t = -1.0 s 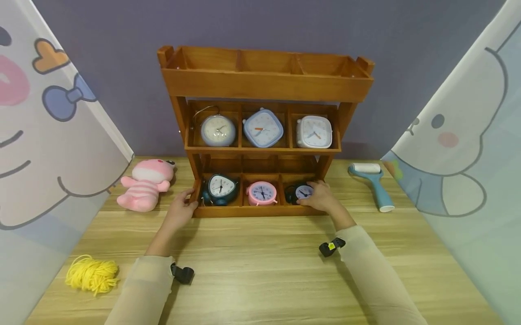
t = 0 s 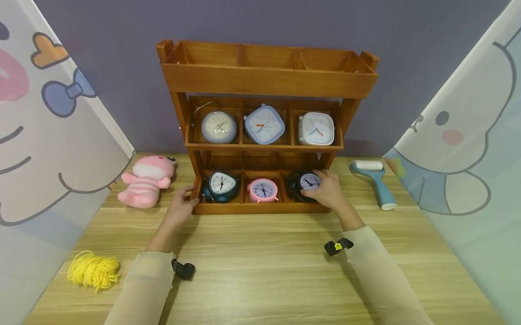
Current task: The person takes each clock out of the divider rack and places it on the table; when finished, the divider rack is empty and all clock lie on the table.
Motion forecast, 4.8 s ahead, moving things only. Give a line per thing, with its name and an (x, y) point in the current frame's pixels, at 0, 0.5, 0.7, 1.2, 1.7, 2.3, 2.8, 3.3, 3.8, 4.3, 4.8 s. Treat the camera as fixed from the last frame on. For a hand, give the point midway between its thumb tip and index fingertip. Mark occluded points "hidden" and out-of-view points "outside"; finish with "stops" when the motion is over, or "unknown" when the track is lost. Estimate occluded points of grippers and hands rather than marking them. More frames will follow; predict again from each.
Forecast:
black round alarm clock: (307, 184) (323, 187) (331, 188) (347, 184) (349, 180) (343, 178) stops
right hand: (310, 183) (326, 183) (334, 185) (351, 180) (354, 176) (350, 175) (347, 174) (345, 171) (325, 175) (297, 181) (267, 189)

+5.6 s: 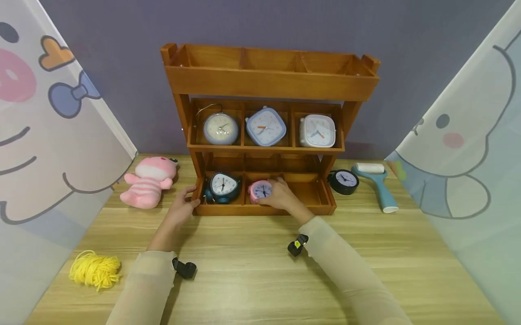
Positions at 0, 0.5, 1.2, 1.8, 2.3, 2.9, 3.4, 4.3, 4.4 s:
pink round alarm clock: (263, 191) (264, 190) (282, 188) (323, 191) (358, 196) (357, 208) stops
right hand: (260, 194) (262, 191) (283, 186) (327, 188) (363, 194) (360, 208) (355, 210) (331, 190) (323, 189)

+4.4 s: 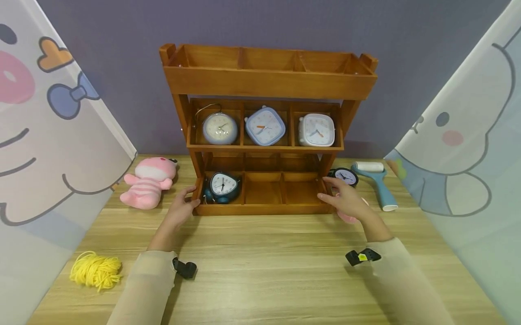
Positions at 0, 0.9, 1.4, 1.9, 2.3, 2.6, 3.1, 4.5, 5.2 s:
dark teal twin-bell alarm clock: (223, 186) (223, 186) (223, 186) (221, 186) (222, 186) (223, 184) (225, 179) (305, 216) (328, 227)
right hand: (323, 188) (250, 184) (223, 185) (217, 186) (218, 185) (218, 184) (220, 178) (305, 216) (329, 228)

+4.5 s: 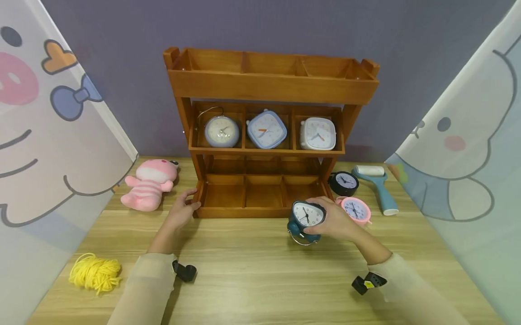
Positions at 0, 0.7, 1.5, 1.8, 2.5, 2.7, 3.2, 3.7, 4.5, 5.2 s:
dark teal twin-bell alarm clock: (306, 219) (329, 231) stops
right hand: (306, 220) (330, 232) (334, 232) (333, 231) (328, 184) (328, 170) (324, 138) (316, 131) (313, 127) (317, 124)

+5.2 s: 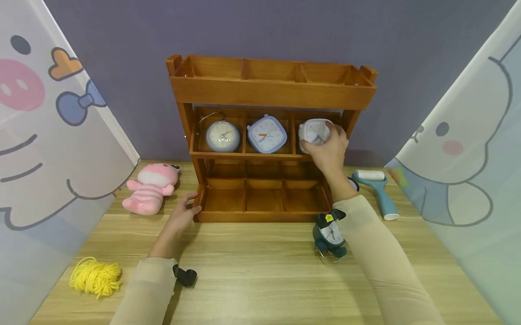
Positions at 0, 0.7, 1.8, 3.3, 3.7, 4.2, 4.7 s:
white square alarm clock: (316, 134) (318, 148) (293, 228) (291, 236) stops
right hand: (316, 129) (319, 143) (289, 232) (287, 243) (287, 242) (285, 220) (273, 171)

